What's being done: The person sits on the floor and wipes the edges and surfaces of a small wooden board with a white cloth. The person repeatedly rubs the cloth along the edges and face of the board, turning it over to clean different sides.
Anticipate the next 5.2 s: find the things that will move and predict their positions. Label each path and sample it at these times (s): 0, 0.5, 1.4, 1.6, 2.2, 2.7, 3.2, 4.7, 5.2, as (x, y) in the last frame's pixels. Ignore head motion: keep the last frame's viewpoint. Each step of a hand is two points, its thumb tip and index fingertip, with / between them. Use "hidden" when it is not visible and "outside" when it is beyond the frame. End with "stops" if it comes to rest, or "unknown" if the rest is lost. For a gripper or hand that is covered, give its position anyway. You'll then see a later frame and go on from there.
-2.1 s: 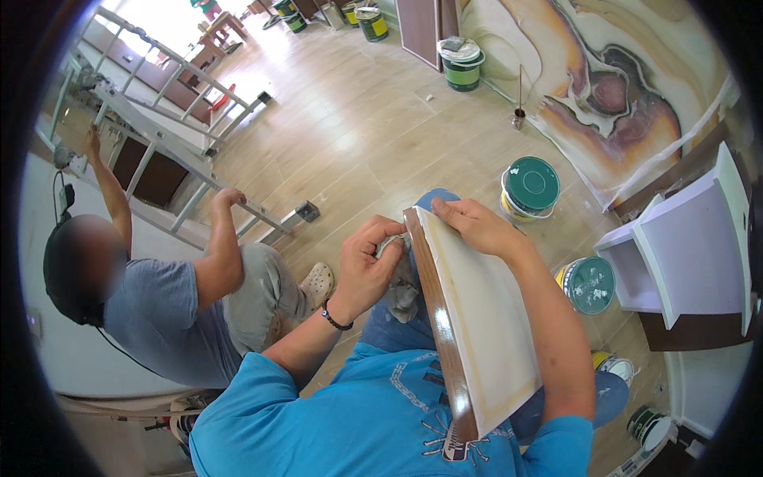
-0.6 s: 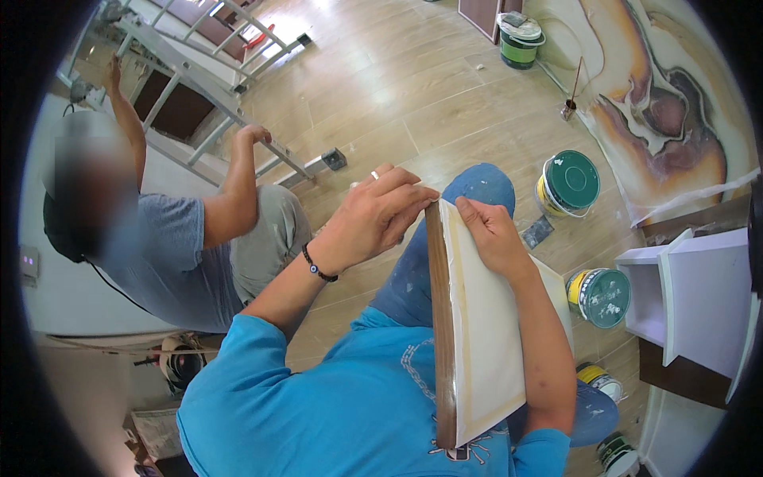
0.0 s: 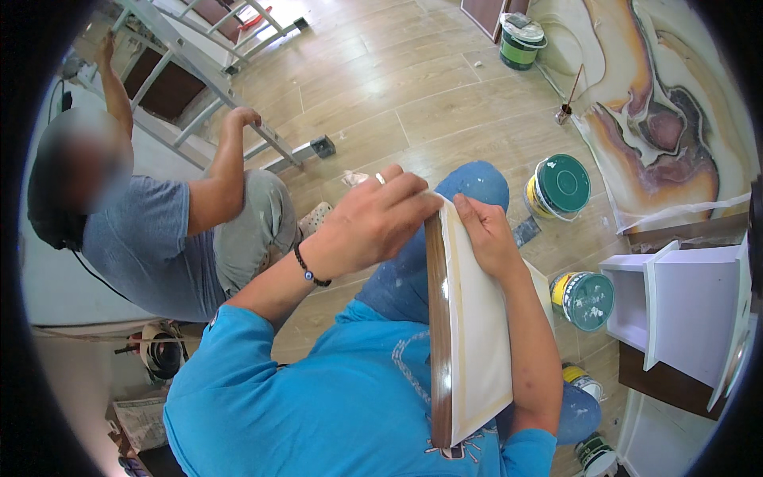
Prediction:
white cloth: (364, 186) (360, 188) (362, 177) (391, 233) (364, 175) (361, 180) (361, 180) (391, 244) (363, 184)
left hand: (416, 215)/(438, 202) (416, 212)/(432, 200) (412, 202)/(427, 191) (423, 203)/(433, 191) (418, 208)/(433, 197) (416, 206)/(428, 196) (419, 212)/(432, 201) (417, 215)/(434, 203) (417, 218)/(433, 207)

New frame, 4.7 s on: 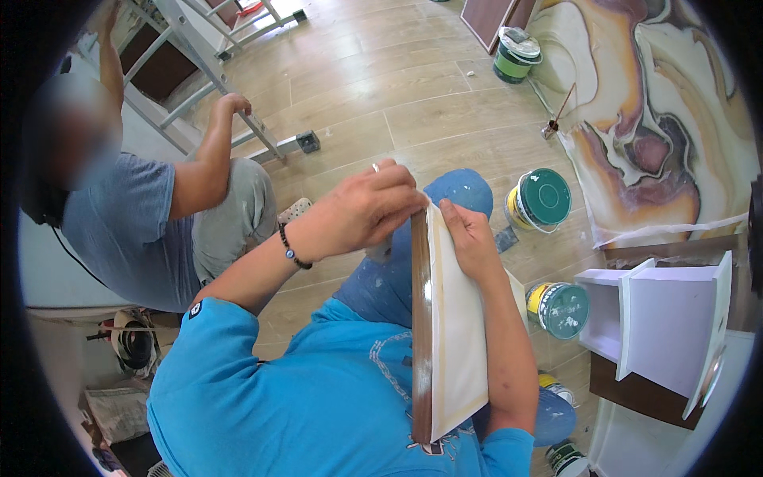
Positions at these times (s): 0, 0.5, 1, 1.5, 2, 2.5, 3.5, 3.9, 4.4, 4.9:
white cloth: (379, 244) (355, 183) (356, 185) (368, 217) (381, 249) (358, 197) (417, 216) (360, 196) (355, 178) (407, 253)
left hand: (406, 217)/(425, 207) (406, 220)/(423, 210) (405, 232)/(423, 222) (402, 228)/(422, 217) (401, 233)/(422, 222) (399, 246)/(425, 238) (401, 243)/(423, 232) (398, 252)/(423, 244) (399, 229)/(423, 220) (404, 276)/(425, 270)

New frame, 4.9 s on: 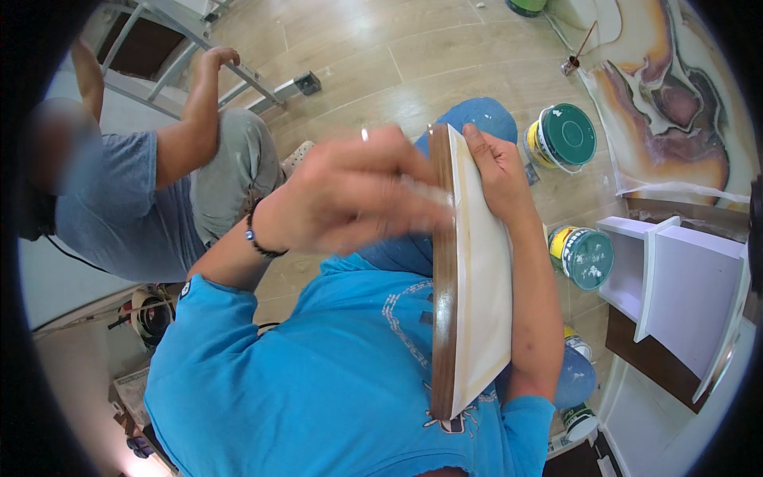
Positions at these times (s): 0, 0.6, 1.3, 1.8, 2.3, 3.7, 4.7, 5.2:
brown and white wooden board: (472, 274) (475, 271) (483, 267) (492, 270) (559, 300) (646, 234) (659, 254) (661, 254)
white cloth: (420, 191) (438, 195) (416, 213) (460, 185) (518, 214) (548, 139) (573, 180) (604, 145)
left hand: (417, 220)/(443, 211) (428, 230)/(451, 219) (436, 172)/(457, 155) (462, 204)/(479, 192) (522, 219)/(545, 214) (558, 86)/(556, 91) (606, 153)/(610, 137) (677, 176)/(700, 129)
right hand: (465, 127)/(451, 154) (468, 125)/(457, 152) (480, 122)/(462, 150) (496, 127)/(480, 134) (531, 403)/(572, 359) (659, 319)/(677, 319) (674, 338)/(688, 338) (677, 333)/(692, 334)

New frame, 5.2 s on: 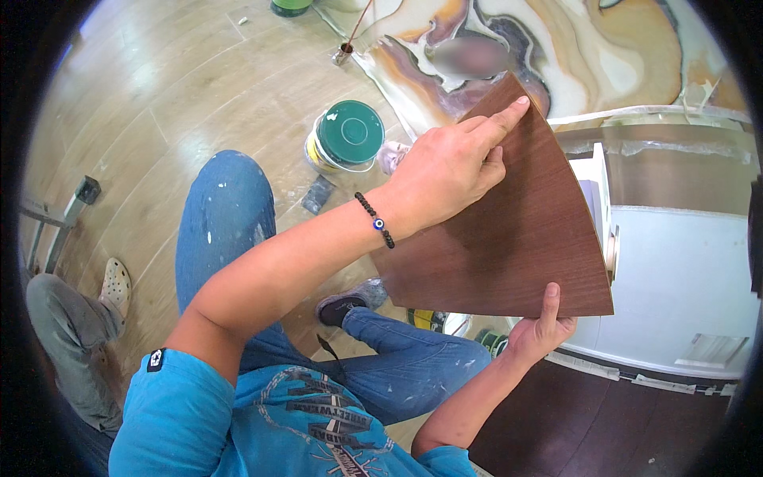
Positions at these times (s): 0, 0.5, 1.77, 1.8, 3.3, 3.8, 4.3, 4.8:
brown and white wooden board: (498, 222) (498, 230) (502, 234) (501, 234) (506, 247) (502, 228) (513, 232) (514, 233)
white cloth: (395, 157) (423, 180) (464, 137) (471, 137) (534, 134) (536, 294) (431, 253) (376, 248)
left hand: (498, 157)/(526, 97) (517, 197)/(557, 153) (491, 121)/(471, 93) (498, 121)/(480, 94) (544, 147)/(556, 118) (563, 360)/(604, 345) (429, 264)/(450, 250) (394, 272)/(409, 261)
right hand: (551, 286)/(568, 274) (549, 290)/(568, 277) (551, 300)/(565, 290) (551, 300)/(565, 290) (539, 301)/(558, 292) (529, 301)/(548, 295) (553, 281)/(568, 277) (565, 279)/(572, 273)

